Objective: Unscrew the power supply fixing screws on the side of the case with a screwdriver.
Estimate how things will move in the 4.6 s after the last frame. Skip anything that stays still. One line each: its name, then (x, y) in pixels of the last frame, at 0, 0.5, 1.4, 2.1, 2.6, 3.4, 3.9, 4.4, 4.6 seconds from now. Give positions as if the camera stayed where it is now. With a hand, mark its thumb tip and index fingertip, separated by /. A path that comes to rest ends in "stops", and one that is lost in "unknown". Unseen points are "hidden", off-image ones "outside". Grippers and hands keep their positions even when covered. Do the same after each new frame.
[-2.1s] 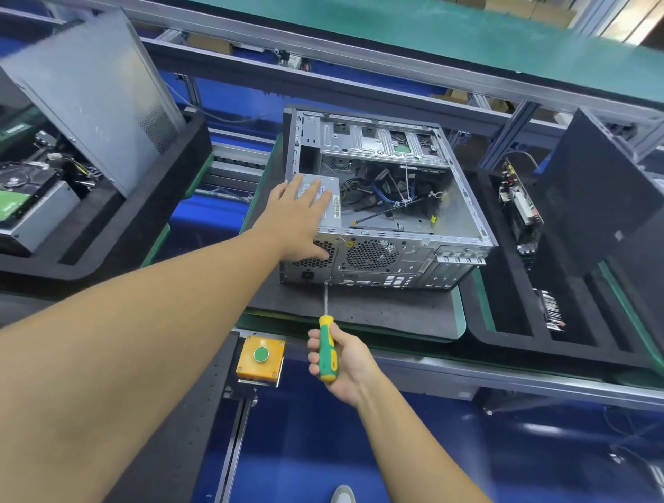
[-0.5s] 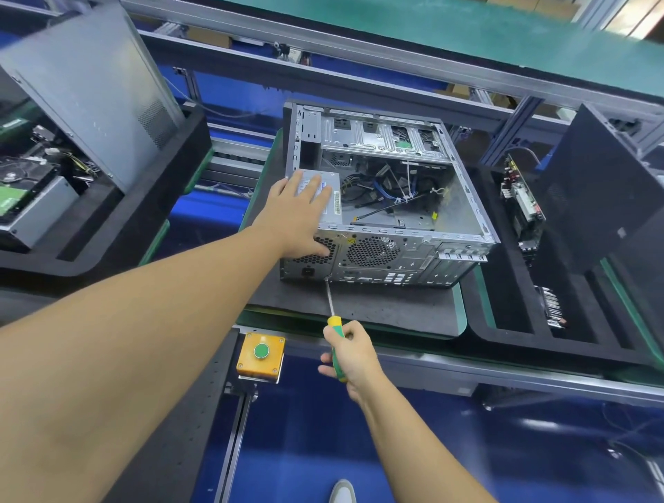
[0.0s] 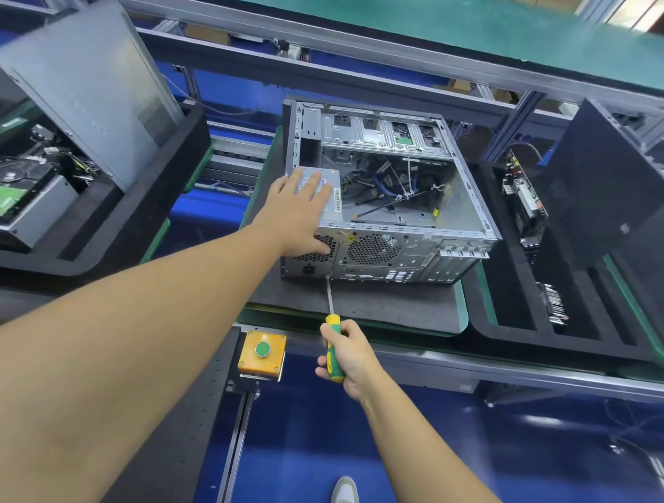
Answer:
green and yellow screwdriver: (334, 340) (333, 340) (335, 336) (331, 338) (339, 341) (362, 351) (466, 329) (530, 310) (554, 287)
left hand: (332, 248)/(328, 181) (323, 251)/(346, 190) (323, 248)/(346, 188) (323, 250)/(345, 189) (322, 288)/(324, 289) (326, 280)/(328, 279) (451, 308)/(457, 303) (517, 297)/(528, 288) (531, 281)/(540, 255)
right hand: (324, 324)/(327, 335) (326, 320)/(320, 332) (324, 322)/(331, 330) (333, 326)/(315, 331) (328, 328)/(330, 331) (356, 348)/(355, 346) (450, 314)/(446, 328) (514, 293)/(509, 298) (535, 290)/(533, 289)

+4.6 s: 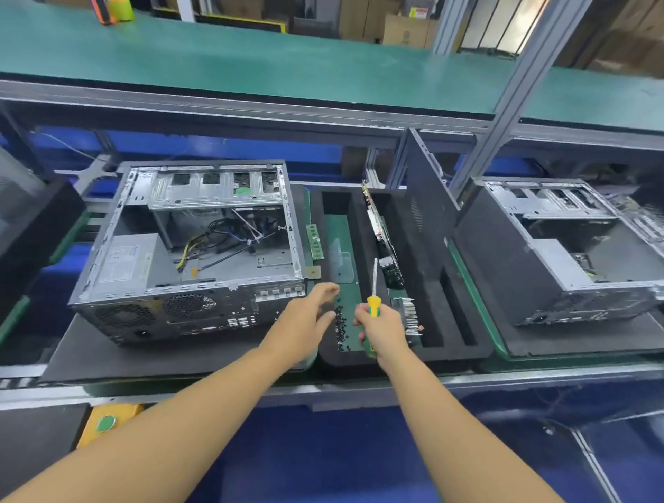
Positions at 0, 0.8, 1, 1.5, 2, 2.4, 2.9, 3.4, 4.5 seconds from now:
green and yellow screwdriver: (373, 310) (164, 356) (108, 372) (91, 372) (69, 388) (65, 388) (85, 378) (98, 365) (82, 387)
left hand: (331, 313)/(338, 287) (79, 329)/(114, 276) (98, 316)/(117, 273) (103, 304)/(125, 270) (100, 304)/(121, 270) stops
right hand: (359, 315)/(356, 315) (157, 332)/(143, 339) (99, 363)/(96, 340) (82, 362)/(83, 334) (68, 374)/(56, 376) (61, 368)/(34, 388) (73, 366)/(74, 384) (85, 362)/(92, 374) (64, 368)/(72, 379)

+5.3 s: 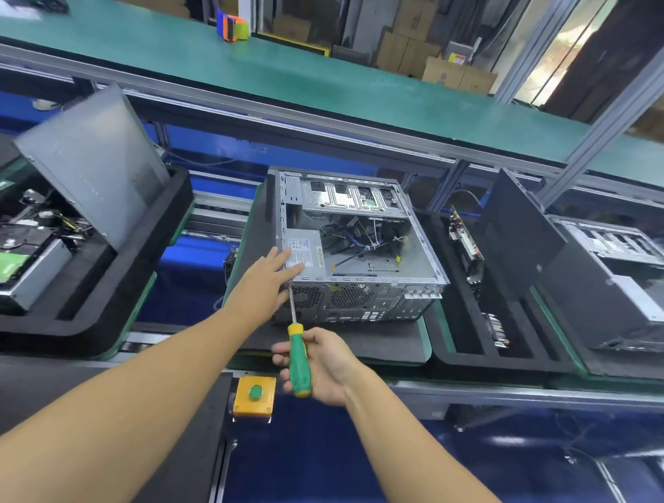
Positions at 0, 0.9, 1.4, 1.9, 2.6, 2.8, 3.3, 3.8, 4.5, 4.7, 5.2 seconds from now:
green and yellow screwdriver: (298, 349) (301, 345) (299, 346) (295, 348) (292, 348) (300, 349) (293, 348) (306, 338) (291, 347) (291, 349) (301, 348)
right hand: (299, 333)/(275, 351) (297, 330)/(277, 345) (293, 327)/(279, 344) (284, 323)/(280, 337) (290, 331)/(276, 337) (288, 331)/(295, 337) (290, 332)/(275, 342) (299, 334)/(302, 341) (289, 333)/(268, 345) (281, 337)/(279, 346) (292, 337)/(293, 348)

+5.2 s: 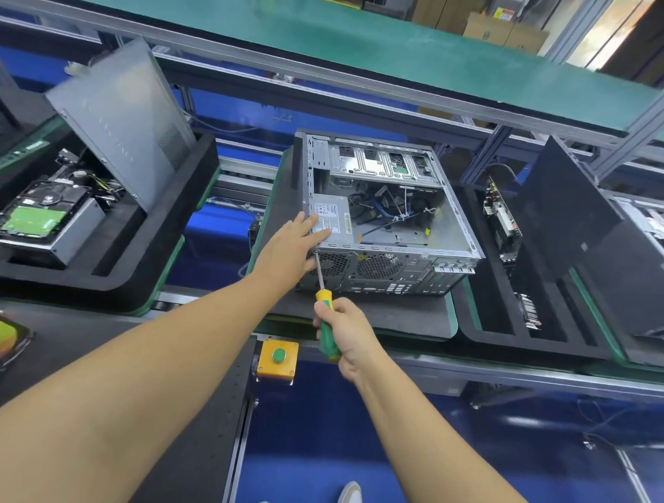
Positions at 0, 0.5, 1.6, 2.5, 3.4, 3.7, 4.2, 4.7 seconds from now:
green and yellow screwdriver: (327, 315) (323, 315) (323, 317) (328, 311) (311, 311) (323, 310) (321, 311) (327, 315)
right hand: (317, 304)/(319, 314) (316, 298)/(310, 309) (313, 301)/(315, 306) (311, 291)/(310, 299) (300, 291)/(296, 295) (309, 287)/(297, 300) (312, 290)/(299, 301) (313, 304)/(316, 303)

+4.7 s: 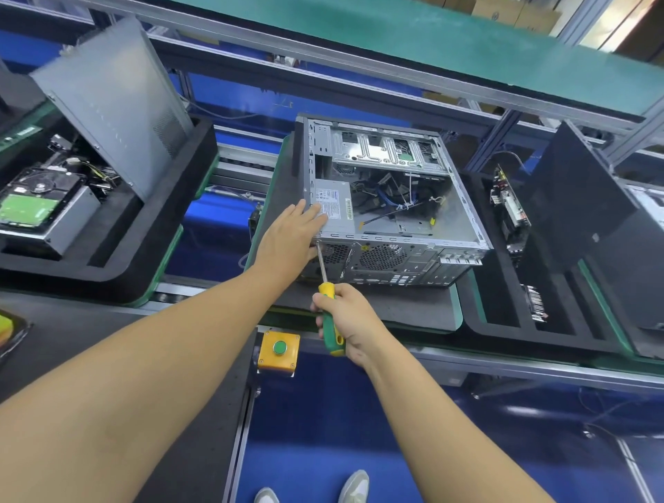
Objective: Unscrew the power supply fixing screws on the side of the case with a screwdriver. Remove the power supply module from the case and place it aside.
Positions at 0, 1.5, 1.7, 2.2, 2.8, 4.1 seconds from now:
green and yellow screwdriver: (329, 308) (430, 295) (494, 286) (536, 278) (525, 210) hidden
left hand: (317, 247)/(323, 212) (419, 263)/(425, 258) (487, 261)/(503, 254) (540, 242)/(539, 235) (418, 187)/(415, 185) (352, 214)/(333, 166)
right hand: (314, 296)/(318, 296) (419, 265)/(410, 273) (483, 258)/(476, 262) (527, 288)/(529, 284) (516, 206)/(512, 211) (340, 218)/(328, 165)

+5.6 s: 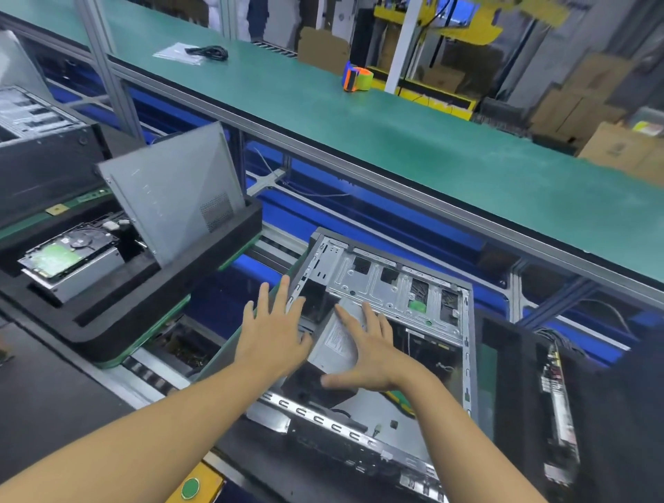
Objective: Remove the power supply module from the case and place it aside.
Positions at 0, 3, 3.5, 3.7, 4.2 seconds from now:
grey power supply with cables: (332, 351) (509, 287) (459, 349) (424, 362) (389, 378)
left hand: (309, 331)/(297, 291) (388, 214)/(369, 223) (318, 300)/(321, 299) (299, 320)/(322, 313) (293, 321)/(301, 311)
right hand: (320, 377)/(335, 305) (561, 274)/(543, 224) (492, 335)/(470, 271) (442, 363)/(421, 294) (401, 386)/(383, 322)

